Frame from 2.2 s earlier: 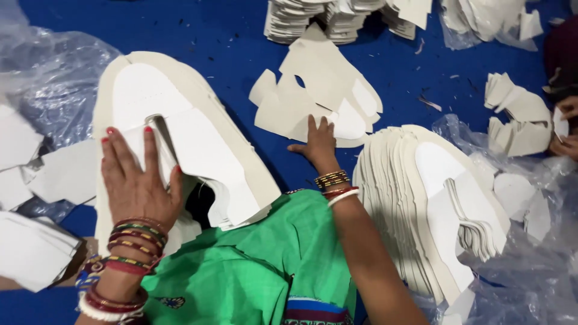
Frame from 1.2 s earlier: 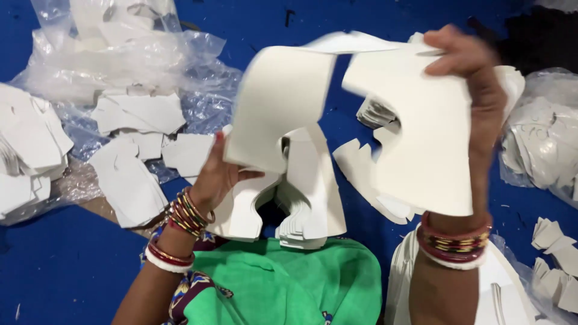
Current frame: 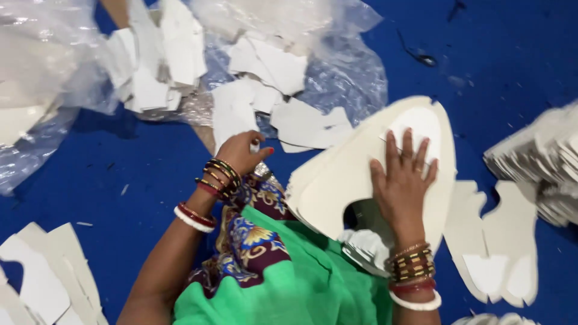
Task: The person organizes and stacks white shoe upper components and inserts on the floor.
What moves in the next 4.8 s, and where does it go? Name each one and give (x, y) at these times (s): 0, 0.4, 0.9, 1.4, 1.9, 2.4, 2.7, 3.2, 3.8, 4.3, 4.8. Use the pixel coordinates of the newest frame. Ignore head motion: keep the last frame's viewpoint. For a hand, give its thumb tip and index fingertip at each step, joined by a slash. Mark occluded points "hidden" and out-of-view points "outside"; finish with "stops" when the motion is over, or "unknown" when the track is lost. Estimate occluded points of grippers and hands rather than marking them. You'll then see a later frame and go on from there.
cream shoe upper with white toe patch: (375, 172) (408, 164) stops
white curved side insert: (235, 113) (236, 125) (237, 123) (226, 128) (393, 152) (372, 179) (387, 162) (388, 181) (385, 183) stops
left hand: (270, 148)/(259, 139) (230, 102)/(216, 82) (230, 106)/(219, 85) (208, 110)/(204, 105) (308, 239)/(330, 232) (335, 154)/(348, 130) (366, 153)/(376, 131) (376, 171)/(384, 154) (371, 174)/(378, 158) (368, 177)/(377, 162) (366, 179)/(373, 163)
right hand: (372, 163)/(390, 135) (372, 163)/(387, 134) (376, 164)/(392, 136) (381, 162)/(396, 134) (379, 162)/(338, 148) (370, 198)/(364, 184) (392, 181)/(428, 146) (410, 176)/(423, 143) stops

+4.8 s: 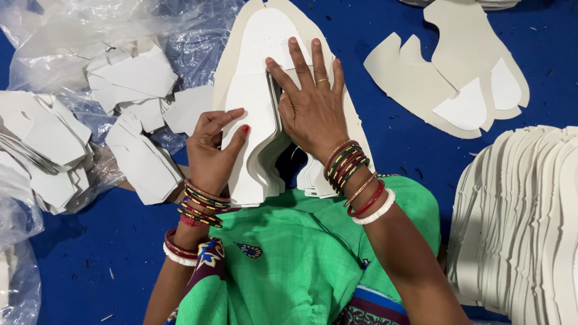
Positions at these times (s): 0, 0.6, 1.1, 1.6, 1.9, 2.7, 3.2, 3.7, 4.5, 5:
white curved side insert: (250, 129) (237, 126) (232, 125) (223, 127) (225, 126) (141, 172) stops
white curved side insert: (190, 108) (190, 108) (190, 108) (190, 108) (190, 108) (190, 108) (199, 98) (211, 97) (331, 61) (310, 107)
left hand: (247, 131)/(242, 111) (244, 134)/(234, 114) (233, 177)/(230, 160) (237, 178)/(231, 163) (245, 179)/(222, 163) (270, 191)/(244, 149) (197, 123)/(169, 109) (207, 120)/(190, 110) (218, 91)/(206, 55) (262, 81)/(269, 60)
right hand: (286, 98)/(268, 60) (271, 101)/(254, 73) (269, 93)/(252, 68) (265, 90)/(248, 67) (269, 89)/(252, 65) (198, 87)/(187, 53) (206, 94)/(196, 60) (204, 92)/(195, 54) (332, 88)/(342, 70) (317, 119)/(322, 109)

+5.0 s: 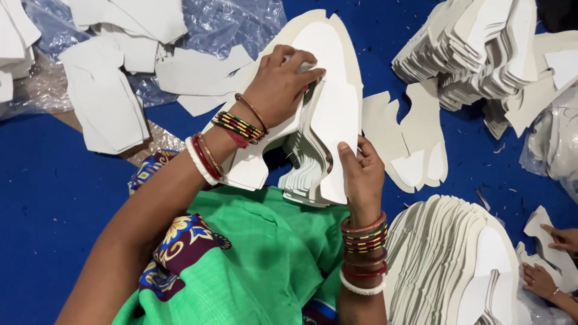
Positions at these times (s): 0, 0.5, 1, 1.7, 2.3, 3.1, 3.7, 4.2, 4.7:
cream shoe upper with white toe patch: (403, 135) (403, 135) (403, 135) (403, 135) (403, 135) (400, 133) (444, 128) (462, 171) (303, 106)
left hand: (304, 87)/(321, 74) (305, 86)/(324, 77) (316, 121)/(321, 78) (314, 123)/(319, 75) (313, 121)/(326, 70) (340, 151)/(344, 89) (322, 116)/(325, 32) (372, 188)/(397, 151) (267, 70)/(251, 38)
right hand: (342, 144)/(342, 137) (341, 146)/(342, 135) (339, 143)/(343, 134) (329, 189)/(332, 171) (332, 165)/(359, 154) (400, 161)/(425, 166) (484, 132)/(488, 124) (520, 184)/(545, 170) (348, 107)/(364, 97)

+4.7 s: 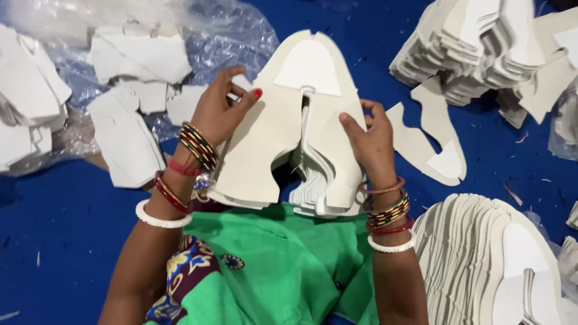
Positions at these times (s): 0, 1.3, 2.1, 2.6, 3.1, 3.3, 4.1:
cream shoe upper with white toe patch: (300, 122) (287, 124) stops
white curved side insert: (125, 137) (109, 131) (113, 124) (36, 138) (355, 126) (338, 146) (321, 135)
left hand: (261, 97)/(244, 73) (123, 108)/(85, 85) (97, 96)/(83, 92) (26, 110)/(31, 103) (299, 169)/(309, 148) (296, 97)/(312, 82) (296, 94)/(311, 85)
right hand: (343, 115)/(358, 103) (389, 156)/(405, 140) (391, 171)/(407, 152) (280, 183)/(260, 179) (366, 133)/(367, 119) (352, 143)/(351, 137) (339, 135)/(346, 124)

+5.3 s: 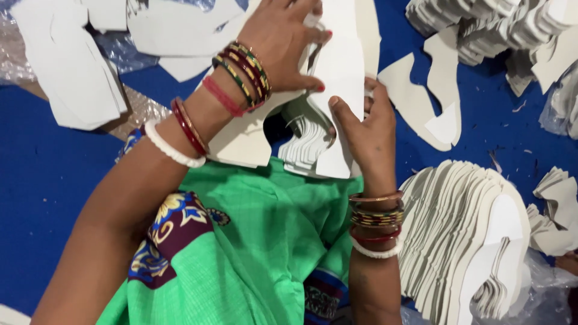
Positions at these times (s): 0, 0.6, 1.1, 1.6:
left hand: (319, 84)/(325, 33) (321, 77)/(316, 28) (320, 76)/(309, 35) (321, 77)/(314, 35)
right hand: (339, 100)/(358, 84) (333, 160)/(338, 141) (336, 156)/(343, 139) (336, 157)/(340, 143)

